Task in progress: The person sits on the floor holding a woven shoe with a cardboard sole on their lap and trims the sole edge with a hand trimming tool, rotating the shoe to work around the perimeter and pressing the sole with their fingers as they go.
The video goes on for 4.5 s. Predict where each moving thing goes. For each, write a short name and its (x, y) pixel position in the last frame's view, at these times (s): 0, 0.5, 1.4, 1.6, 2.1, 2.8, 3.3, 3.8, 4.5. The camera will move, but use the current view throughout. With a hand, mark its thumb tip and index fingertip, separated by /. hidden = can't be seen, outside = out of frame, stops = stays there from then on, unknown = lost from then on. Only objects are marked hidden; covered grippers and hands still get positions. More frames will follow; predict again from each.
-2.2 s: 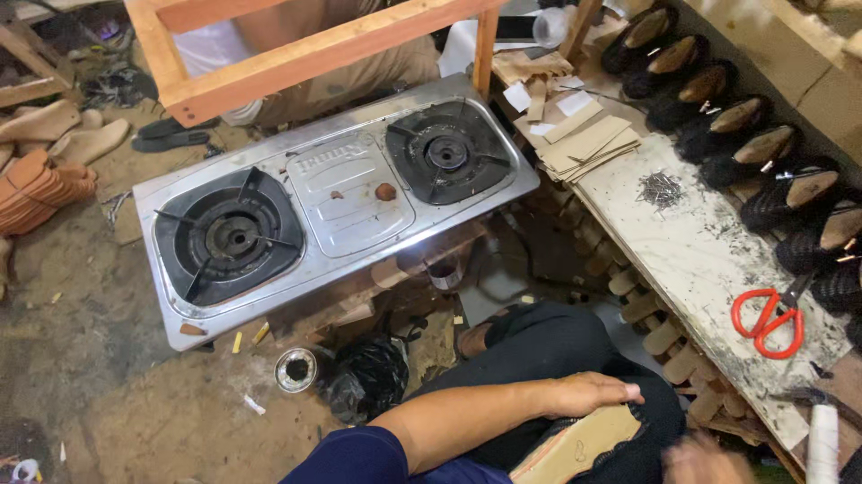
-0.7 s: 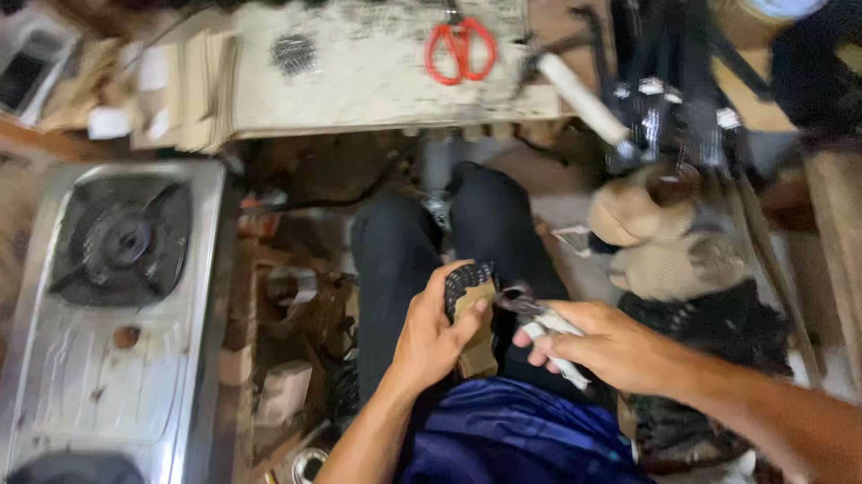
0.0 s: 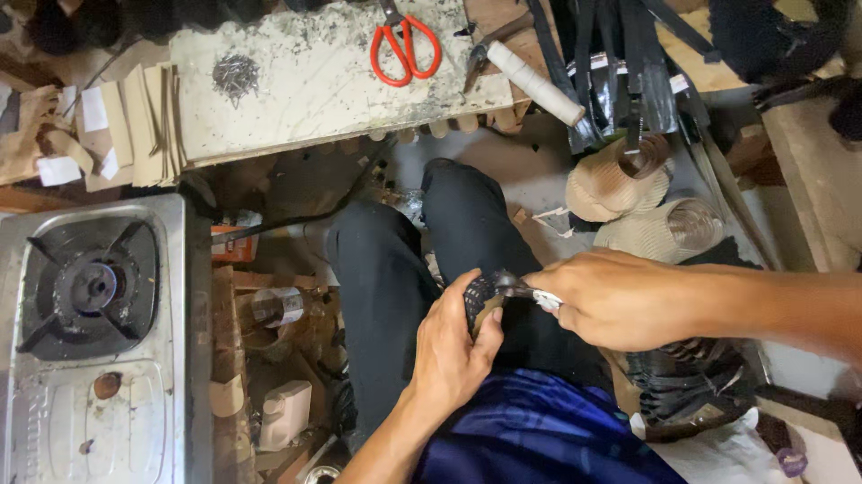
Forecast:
black woven shoe on a last with tan sole: (481, 307) (439, 286) (397, 258) (410, 265) (390, 261) (404, 267) (399, 261) (408, 268) (400, 267)
metal pincers with white-wrapped handles: (536, 294) (488, 277) (432, 278) (469, 279) (429, 265) (465, 271) (433, 290) (479, 287) (442, 301)
left hand: (494, 314)/(474, 271) (453, 288)/(426, 248) (379, 264)/(382, 228) (409, 275)/(390, 229) (382, 257)/(384, 212) (428, 283)/(412, 236) (384, 273)/(386, 232) (420, 307)/(411, 263) (391, 294)/(385, 253)
right hand: (560, 315)/(529, 299) (505, 299)/(481, 252) (444, 294)/(419, 249) (467, 298)/(457, 287) (443, 270)/(403, 225) (503, 295)/(447, 253) (437, 297)/(414, 255) (490, 304)/(462, 303) (449, 315)/(427, 281)

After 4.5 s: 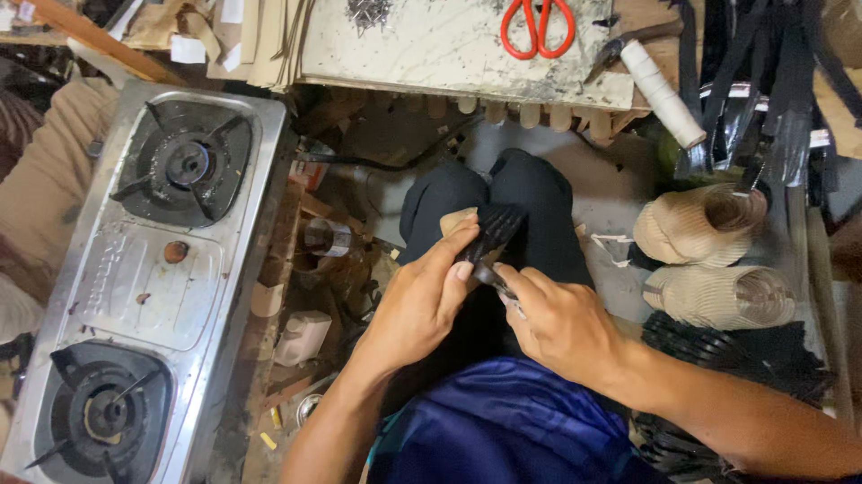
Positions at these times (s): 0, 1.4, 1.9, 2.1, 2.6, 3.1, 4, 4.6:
black woven shoe on a last with tan sole: (482, 245) (471, 249) (470, 245) (468, 245) (457, 250) (443, 266) (497, 256) (498, 260)
metal pincers with white-wrapped handles: (506, 292) (505, 312) (498, 310) (489, 311) (481, 291) (490, 355) (492, 342) (492, 342)
hammer with white-wrapped handle: (653, 83) (653, 83) (653, 83) (653, 83) (653, 83) (653, 83) (748, 75) (684, 309)
left hand: (465, 268)/(471, 227) (452, 287)/(455, 249) (449, 290)/(453, 253) (443, 284)/(449, 247) (419, 271)/(422, 231) (394, 262)/(412, 235) (528, 181)/(534, 183) (505, 161)/(533, 189)
right hand: (509, 307)/(498, 268) (501, 323)/(498, 321) (495, 325)/(508, 330) (486, 321)/(499, 325) (476, 304)/(470, 294) (495, 365)/(494, 340) (702, 111)/(760, 69) (563, 284)/(571, 284)

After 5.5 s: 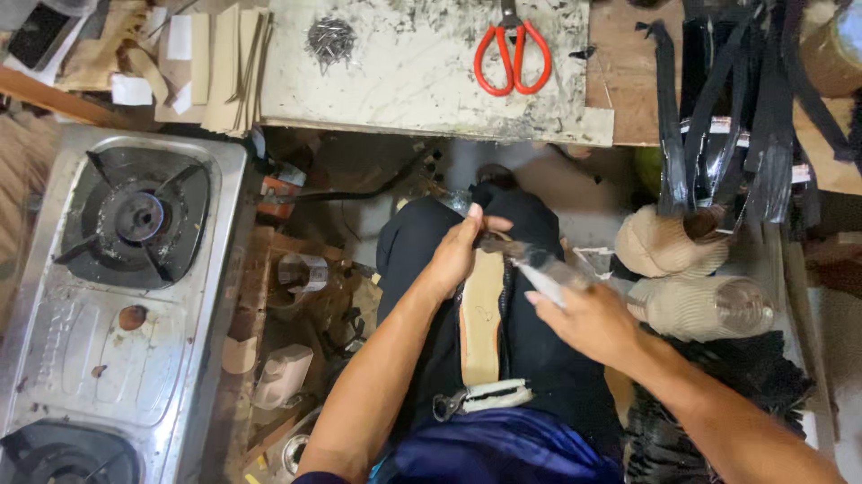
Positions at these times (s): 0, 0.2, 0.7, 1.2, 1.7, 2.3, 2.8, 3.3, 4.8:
black woven shoe on a last with tan sole: (481, 312) (483, 310) (475, 299) (487, 307) (465, 319) (418, 323) (468, 321) (460, 327) (492, 342)
metal pincers with white-wrapped handles: (485, 398) (485, 398) (485, 398) (484, 400) (574, 376) (588, 392) (605, 411) (605, 411) (565, 404)
hammer with white-wrapped handle: (541, 278) (595, 191) (626, 114) stops
left hand: (483, 190)/(523, 216) (488, 189)/(526, 215) (491, 190)/(516, 199) (500, 210)/(517, 211) (459, 226)/(479, 214) (368, 251)/(383, 226) (376, 240)/(428, 212) (392, 241)/(434, 232) (483, 297)/(481, 265)
right hand: (540, 302)/(546, 279) (581, 222)/(611, 186) (538, 179)/(543, 153) (486, 417)/(483, 390) (588, 390)/(605, 381) (507, 364)/(513, 315) (497, 393)/(512, 344) (501, 432)/(533, 363) (561, 426)/(562, 384)

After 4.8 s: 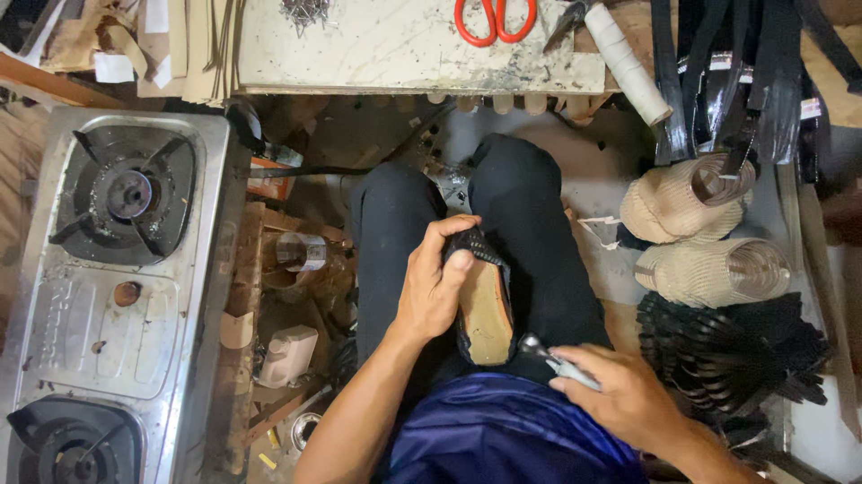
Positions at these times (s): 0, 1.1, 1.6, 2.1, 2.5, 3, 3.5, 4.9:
black woven shoe on a last with tan sole: (481, 298) (514, 310) (498, 304) (481, 310) (490, 317) (483, 315) (485, 321) (491, 299)
metal pincers with white-wrapped handles: (563, 366) (575, 323) (558, 291) (547, 317) (565, 325) (540, 353) (549, 361) (534, 280)
left hand: (470, 252)/(469, 221) (532, 312)/(514, 241) (516, 290)/(494, 223) (491, 294)/(475, 229) (501, 320)/(492, 253) (492, 328)/(480, 253) (489, 342)/(479, 275) (497, 278)/(490, 216)
right hand: (559, 387)/(559, 345) (567, 338)/(570, 340) (539, 303)/(542, 293) (544, 329)/(523, 314) (568, 331)/(548, 339) (524, 354)/(511, 347) (531, 369)/(518, 358) (521, 289)/(527, 291)

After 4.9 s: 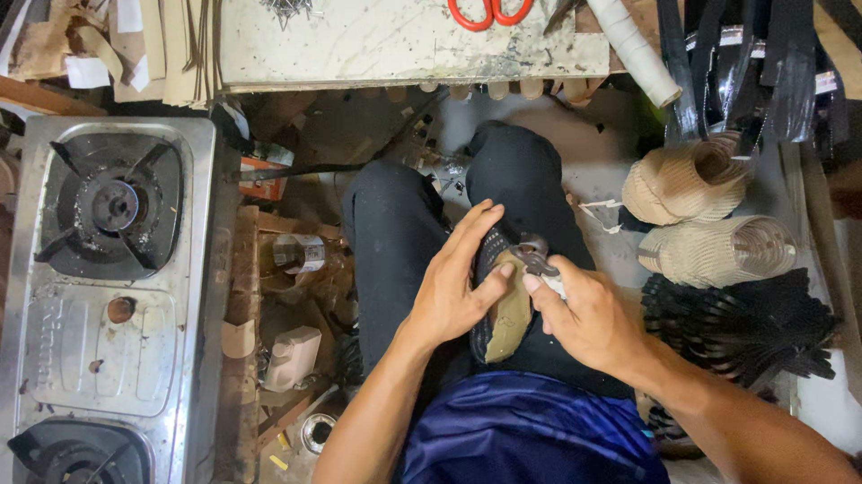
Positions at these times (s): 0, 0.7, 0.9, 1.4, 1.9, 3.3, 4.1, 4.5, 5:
black woven shoe on a last with tan sole: (501, 296) (508, 284) (507, 278) (469, 226) (476, 227) (480, 214) (484, 218) stops
metal pincers with white-wrapped handles: (544, 273) (557, 319) (566, 307) (488, 283) (482, 285) (507, 257) (531, 256) (532, 242) (523, 247)
left hand: (506, 273)/(497, 209) (508, 290)/(477, 215) (508, 308)/(474, 244) (434, 270)/(433, 229) (446, 281)/(450, 241) (481, 241)/(481, 199) (480, 246)/(478, 193) (480, 249)/(482, 197) (471, 244)/(470, 192)
right hand: (531, 283)/(537, 284) (557, 330)/(542, 322) (561, 327)/(552, 317) (490, 296)/(476, 275) (499, 310)/(484, 269) (519, 278)/(516, 248) (531, 266)/(516, 252) (540, 263)/(539, 233) (515, 254)/(537, 257)

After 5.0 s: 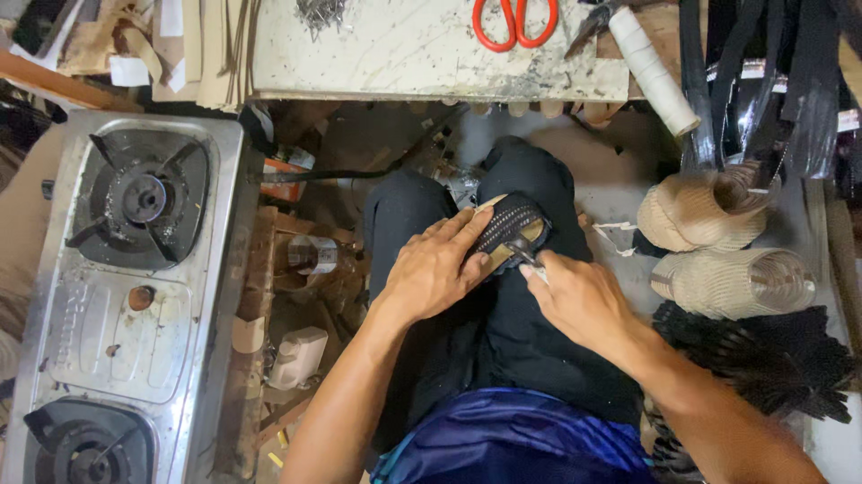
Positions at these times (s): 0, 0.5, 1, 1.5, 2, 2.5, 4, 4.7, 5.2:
black woven shoe on a last with tan sole: (493, 239) (493, 236) (485, 242) (466, 246) stops
metal pincers with white-wrapped handles: (533, 266) (546, 288) (516, 275) (516, 306) (485, 287) (479, 295) (499, 293) (490, 285) (489, 284)
left hand: (482, 260)/(484, 209) (483, 264)/(484, 207) (456, 292)/(453, 230) (428, 289)/(421, 247) (434, 294)/(421, 241) (431, 294)/(415, 244) (429, 292)/(415, 250) stops
right hand: (525, 273)/(547, 277) (523, 283)/(532, 265) (510, 281)/(528, 283) (496, 308)/(505, 289) (483, 295)/(499, 292) (475, 302)/(486, 293) (484, 303)/(492, 292) (486, 289)/(494, 282) (484, 287)/(492, 280)

